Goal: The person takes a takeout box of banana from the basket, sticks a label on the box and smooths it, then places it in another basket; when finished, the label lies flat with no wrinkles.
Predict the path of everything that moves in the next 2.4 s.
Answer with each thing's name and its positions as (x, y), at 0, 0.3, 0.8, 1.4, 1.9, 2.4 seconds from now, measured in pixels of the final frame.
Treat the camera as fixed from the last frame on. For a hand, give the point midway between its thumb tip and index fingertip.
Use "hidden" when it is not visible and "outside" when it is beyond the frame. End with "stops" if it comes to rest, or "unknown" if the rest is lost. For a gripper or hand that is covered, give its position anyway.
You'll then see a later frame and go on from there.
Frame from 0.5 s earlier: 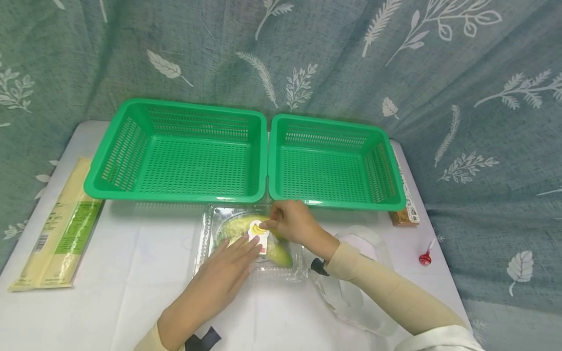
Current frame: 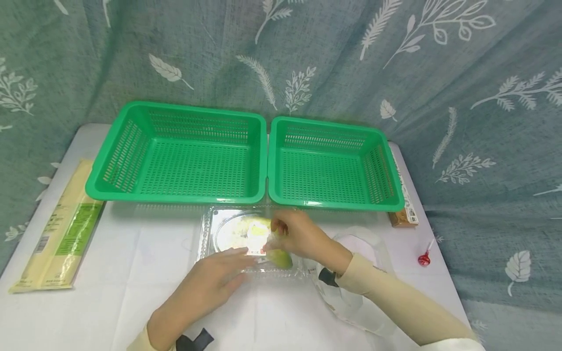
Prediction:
clear plastic box of bananas with label: (251, 242) (253, 242) (252, 246) (263, 249) (310, 176) (326, 155)
left hand: (241, 264) (196, 231) (196, 236) (191, 242) (256, 166) (286, 143)
right hand: (259, 239) (279, 223) (283, 234) (306, 234) (345, 168) (351, 150)

